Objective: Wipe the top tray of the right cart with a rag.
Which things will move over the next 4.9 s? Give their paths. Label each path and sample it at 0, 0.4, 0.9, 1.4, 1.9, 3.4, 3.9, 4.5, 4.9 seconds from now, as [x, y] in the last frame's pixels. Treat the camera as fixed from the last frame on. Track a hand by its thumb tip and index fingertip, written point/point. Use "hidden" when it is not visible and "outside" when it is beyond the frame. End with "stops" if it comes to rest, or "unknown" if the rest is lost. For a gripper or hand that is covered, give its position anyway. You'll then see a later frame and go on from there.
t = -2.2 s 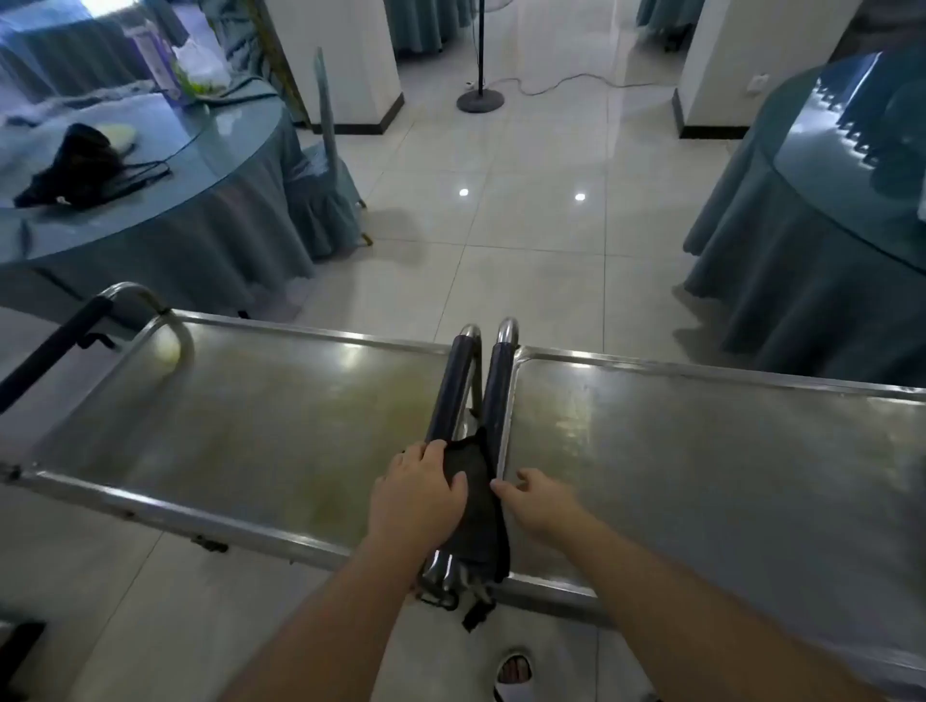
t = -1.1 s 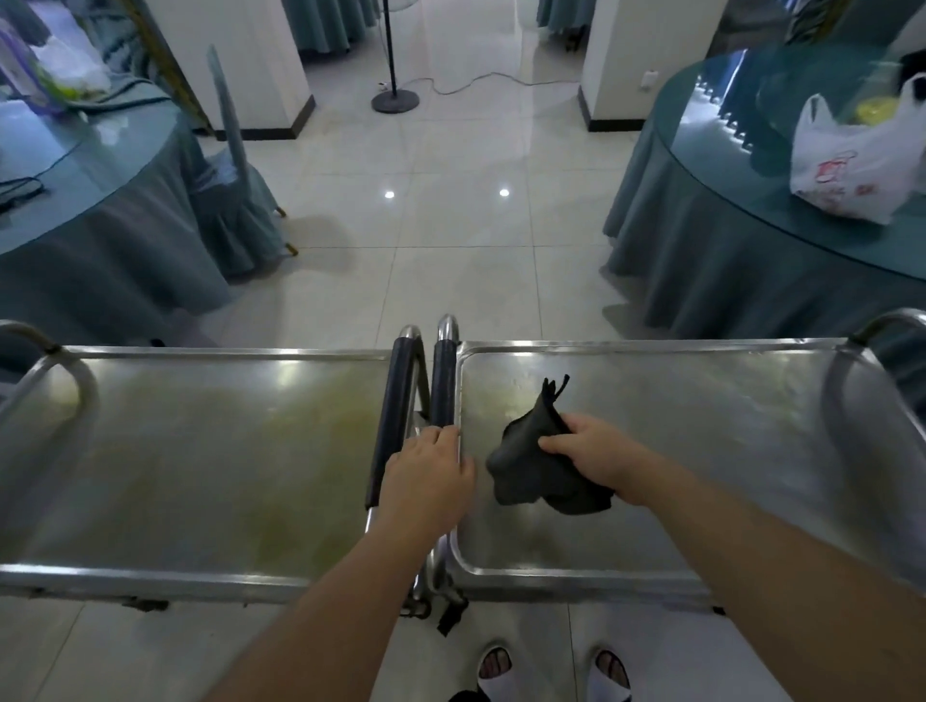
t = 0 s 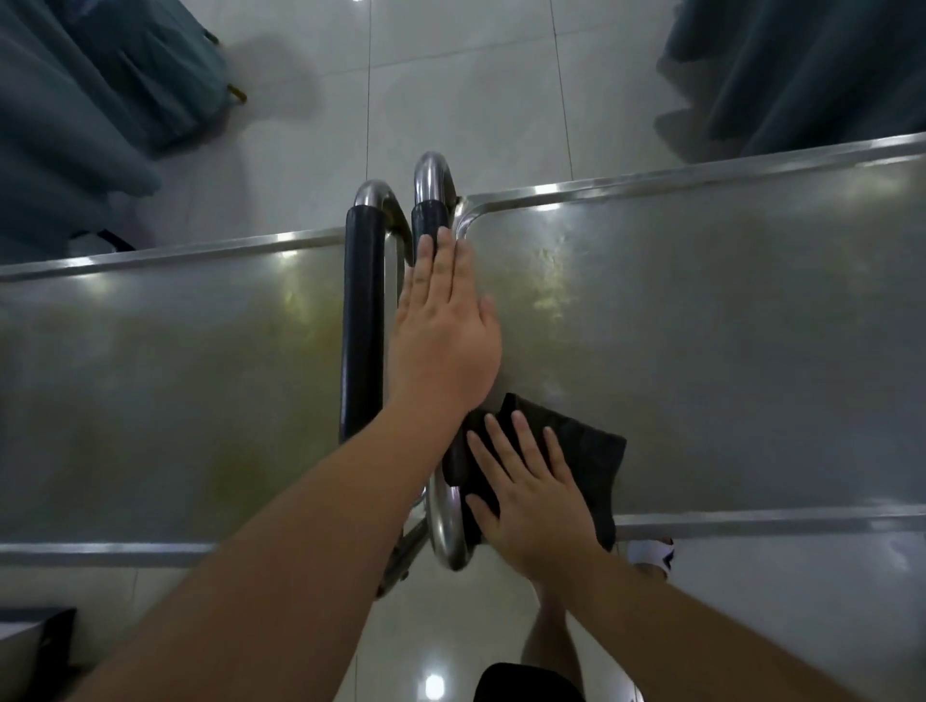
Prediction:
black rag: [543, 470] [538, 325] [540, 270] [598, 453] [597, 227] [708, 290] [793, 421] [803, 213] [861, 431]
right hand: [474, 490]/[479, 434] [460, 351]/[470, 289] [470, 291]/[471, 251] [546, 484]/[527, 433] [545, 246]/[539, 208] [654, 323]/[639, 278] [740, 451]/[709, 400] [740, 231]/[737, 188] [795, 445]/[787, 391]

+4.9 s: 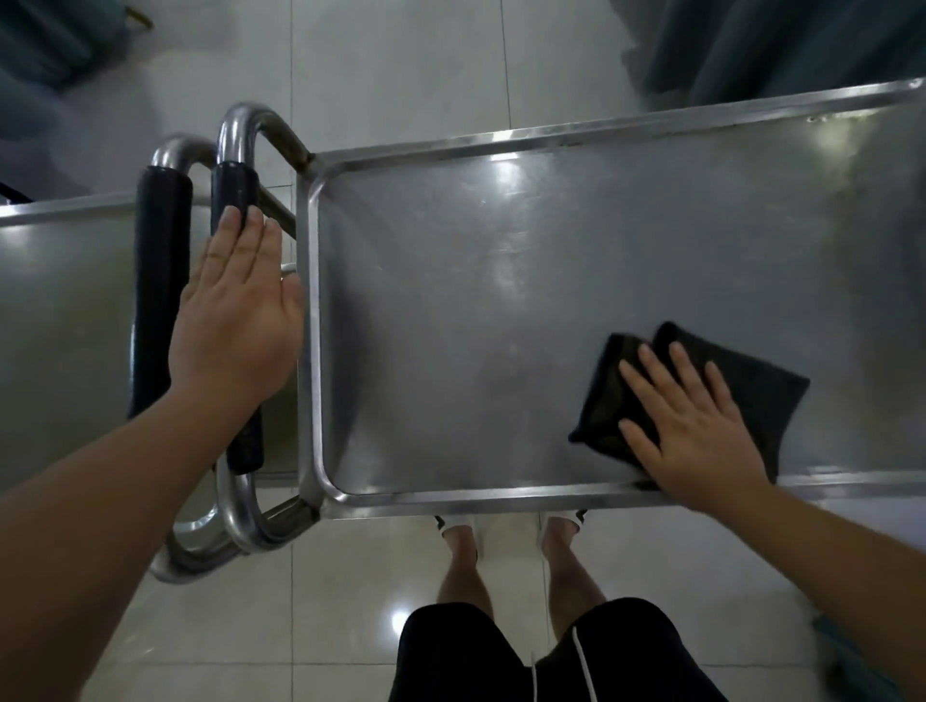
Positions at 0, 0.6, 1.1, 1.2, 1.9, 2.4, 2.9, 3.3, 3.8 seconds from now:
black rag: [687, 405] [358, 452] [602, 359] [660, 328] [399, 358] [645, 245] [373, 300] [630, 192] [355, 223]
right hand: [629, 419]/[632, 365] [305, 466]/[317, 411] [541, 367]/[554, 316] [596, 317]/[627, 275] [350, 387]/[333, 344] [592, 218]/[639, 194] [301, 326]/[295, 275] [576, 183]/[604, 151] [292, 237]/[297, 191]

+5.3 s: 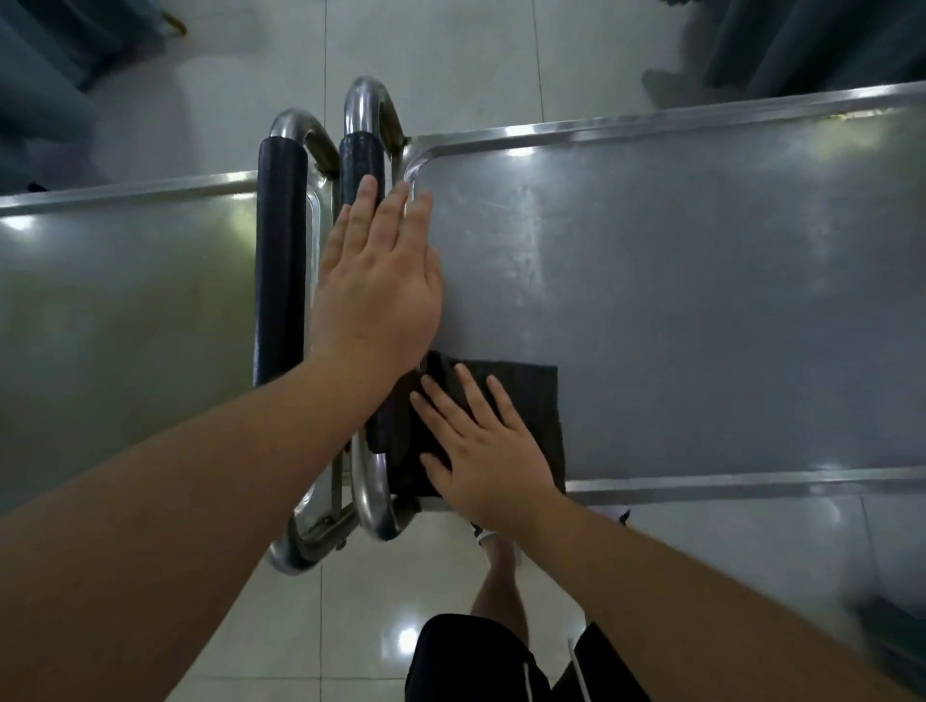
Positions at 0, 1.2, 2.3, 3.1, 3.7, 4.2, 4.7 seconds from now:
black rag: [477, 427] [874, 403] outside outside [752, 256] outside [738, 168]
left hand: [426, 241]/[415, 183] [669, 348]/[643, 297] [683, 326]/[648, 276] [685, 328]/[649, 277] [682, 329]/[646, 278] stops
right hand: [426, 453]/[424, 394] [814, 408]/[823, 350] outside outside [722, 288]/[698, 235] outside [704, 191]/[681, 147]

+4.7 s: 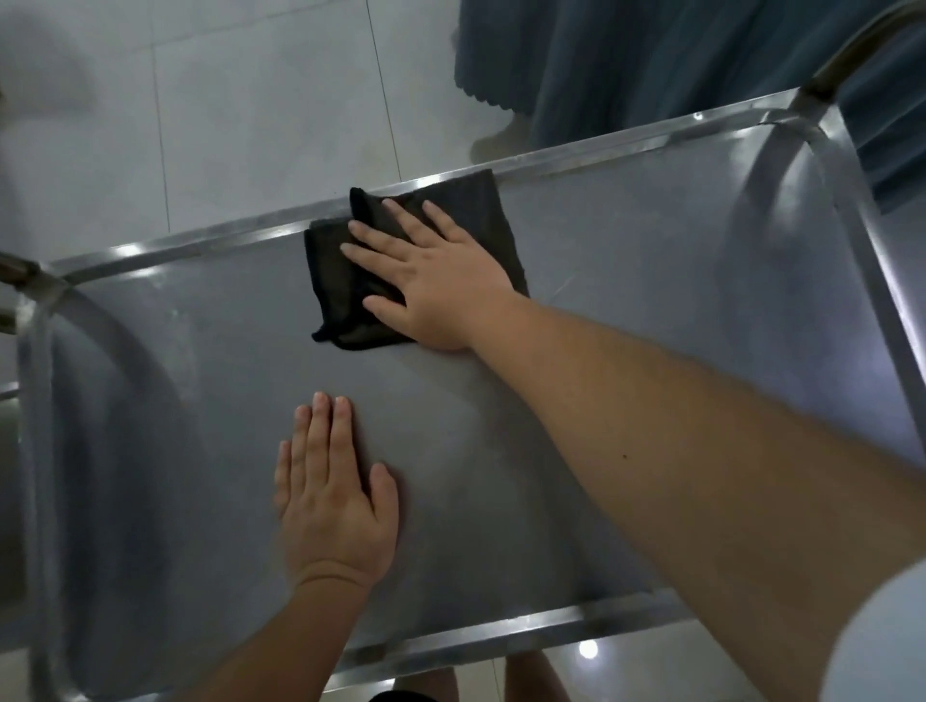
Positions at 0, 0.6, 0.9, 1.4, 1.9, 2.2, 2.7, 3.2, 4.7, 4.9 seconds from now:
black rag: [417, 261] [761, 140] [798, 190] [904, 485] [803, 434] [721, 230] [686, 308] [640, 455] [401, 237] [404, 259]
right hand: [369, 298]/[351, 243] [734, 129]/[764, 80] [784, 195]/[824, 144] [847, 475]/[892, 418] [743, 442]/[751, 372] [663, 235]/[680, 173] [635, 333]/[636, 269] [604, 496]/[567, 433] [352, 266]/[348, 207] [356, 284]/[359, 225]

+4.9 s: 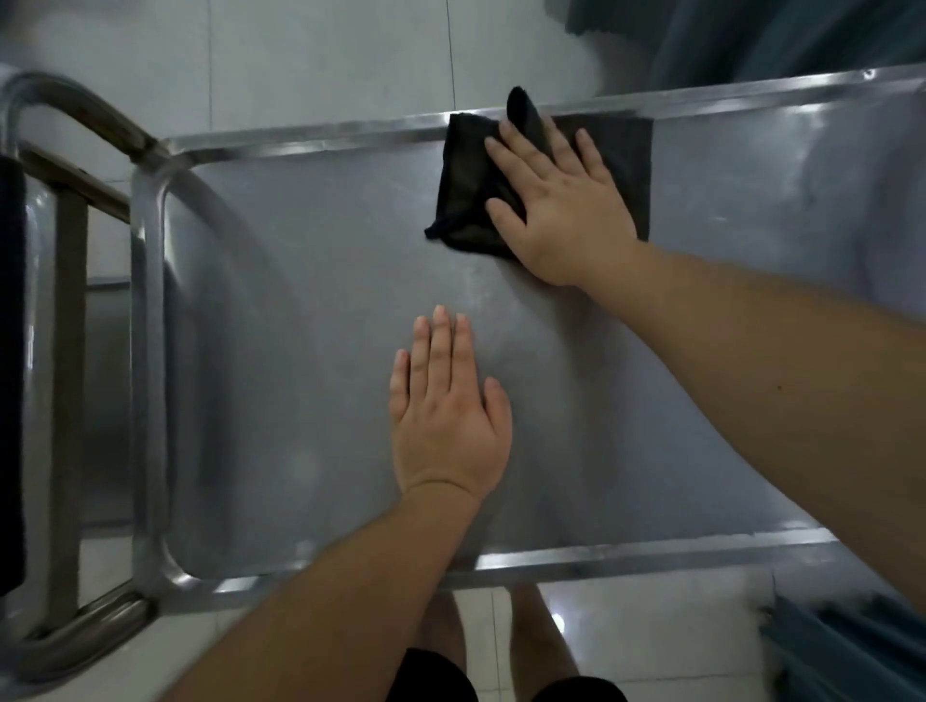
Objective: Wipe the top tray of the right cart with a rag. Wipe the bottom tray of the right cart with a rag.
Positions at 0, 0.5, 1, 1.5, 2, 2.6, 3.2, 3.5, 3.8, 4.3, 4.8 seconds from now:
black rag: [543, 181] [527, 413] [512, 344] [517, 356] [478, 552] [447, 667] outside outside outside outside [365, 647]
left hand: [483, 377]/[450, 317] [346, 383]/[349, 339] [316, 387]/[290, 332] [320, 388]/[294, 332] [331, 388]/[292, 331] [359, 662]/[354, 554] outside outside outside outside [274, 682]/[268, 645]
right hand: [494, 198]/[497, 140] [476, 436]/[475, 367] [470, 385]/[449, 324] [459, 380]/[482, 310] [442, 598]/[418, 528] outside/[481, 599] outside outside outside outside [413, 668]/[386, 607]

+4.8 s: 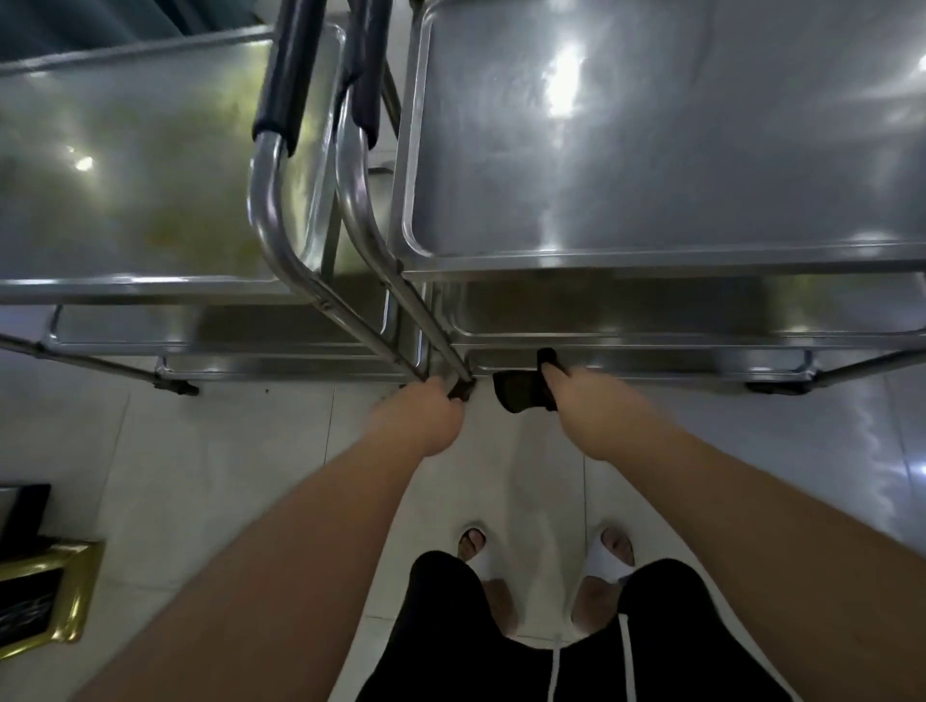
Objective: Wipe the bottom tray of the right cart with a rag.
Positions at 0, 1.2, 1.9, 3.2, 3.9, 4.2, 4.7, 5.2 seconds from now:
black rag: [528, 386] [508, 318] [481, 282] [491, 282] [492, 309] [513, 318] [597, 311] [687, 313]
left hand: [451, 396]/[438, 389] [442, 312]/[444, 319] [439, 308]/[439, 323] [440, 312]/[437, 323] [438, 307]/[441, 317] [440, 313]/[440, 320] [485, 366]/[477, 374] [594, 340]/[589, 335]
right hand: [573, 404]/[549, 355] [479, 337]/[468, 315] [448, 280]/[453, 253] [467, 298]/[457, 275] [454, 328]/[441, 307] [487, 337]/[477, 312] [567, 320]/[561, 292] [656, 312]/[655, 283]

